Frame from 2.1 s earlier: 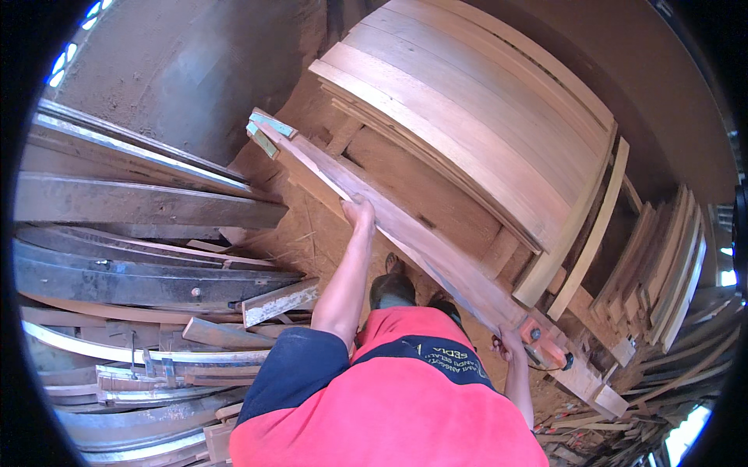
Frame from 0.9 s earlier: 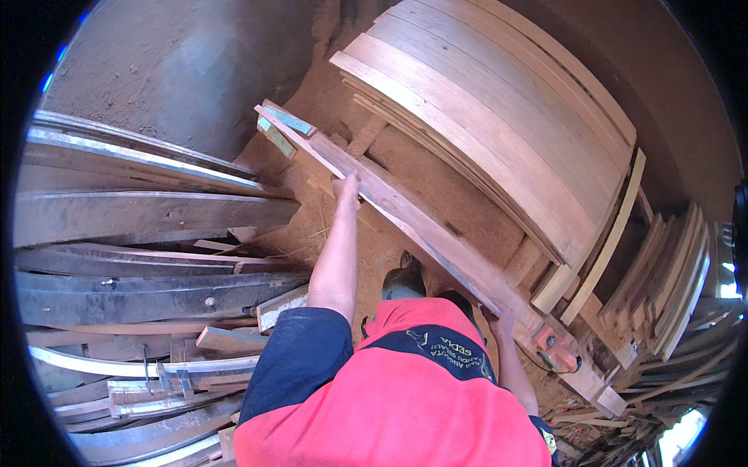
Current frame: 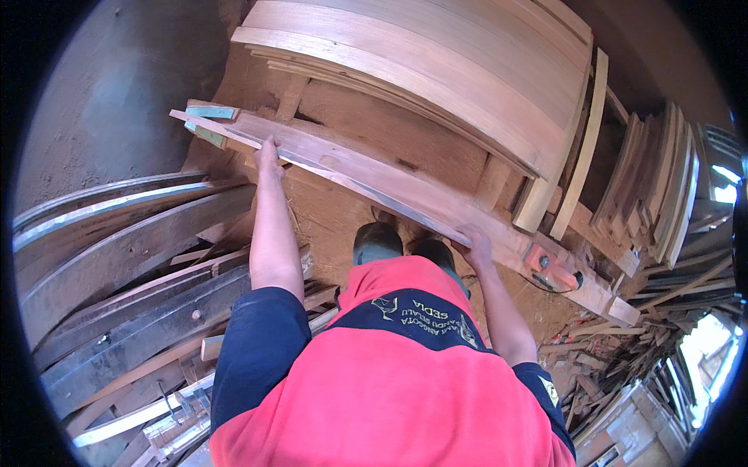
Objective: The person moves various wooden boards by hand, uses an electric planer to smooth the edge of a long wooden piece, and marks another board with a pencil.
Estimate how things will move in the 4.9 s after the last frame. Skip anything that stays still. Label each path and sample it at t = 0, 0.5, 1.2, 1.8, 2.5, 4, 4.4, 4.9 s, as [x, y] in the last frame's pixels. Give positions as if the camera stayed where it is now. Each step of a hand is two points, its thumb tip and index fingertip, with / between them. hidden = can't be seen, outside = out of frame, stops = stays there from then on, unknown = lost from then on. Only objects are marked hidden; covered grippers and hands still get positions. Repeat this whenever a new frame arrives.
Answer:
long narrow wooden board: [337, 175] [324, 177] [321, 179] [309, 174] [318, 169] hidden hidden hidden
left hand: [278, 142]/[277, 141] [268, 138]/[270, 140] [353, 213]/[344, 212] [381, 324]/[372, 320] [400, 331]/[390, 324] [440, 331]/[440, 329] stops
right hand: [453, 241]/[457, 232] [450, 242]/[453, 232] [448, 240]/[451, 229] [442, 240]/[446, 231] [443, 232]/[447, 224] [470, 308]/[473, 297] stops

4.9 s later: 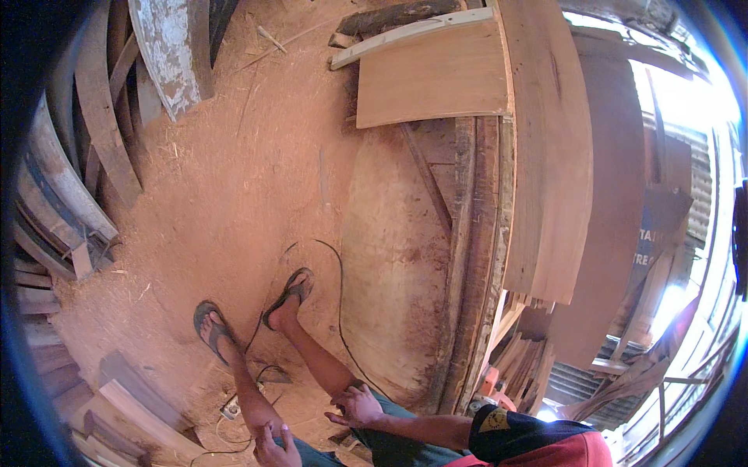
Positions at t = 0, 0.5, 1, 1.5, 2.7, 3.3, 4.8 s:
long narrow wooden board: hidden hidden [471, 116] [473, 115] [526, 63] stops
orange electric planer: [496, 388] [496, 388] [496, 388] [459, 402] [544, 62] [539, 41] outside
left hand: [287, 426]/[273, 424] [279, 421]/[263, 419] [336, 347]/[309, 340] [555, 103]/[535, 55] outside outside outside
right hand: [329, 416]/[336, 405] [331, 409]/[337, 397] [497, 402]/[510, 390] [464, 424]/[463, 419] [570, 79]/[556, 88] [567, 56]/[550, 64] outside

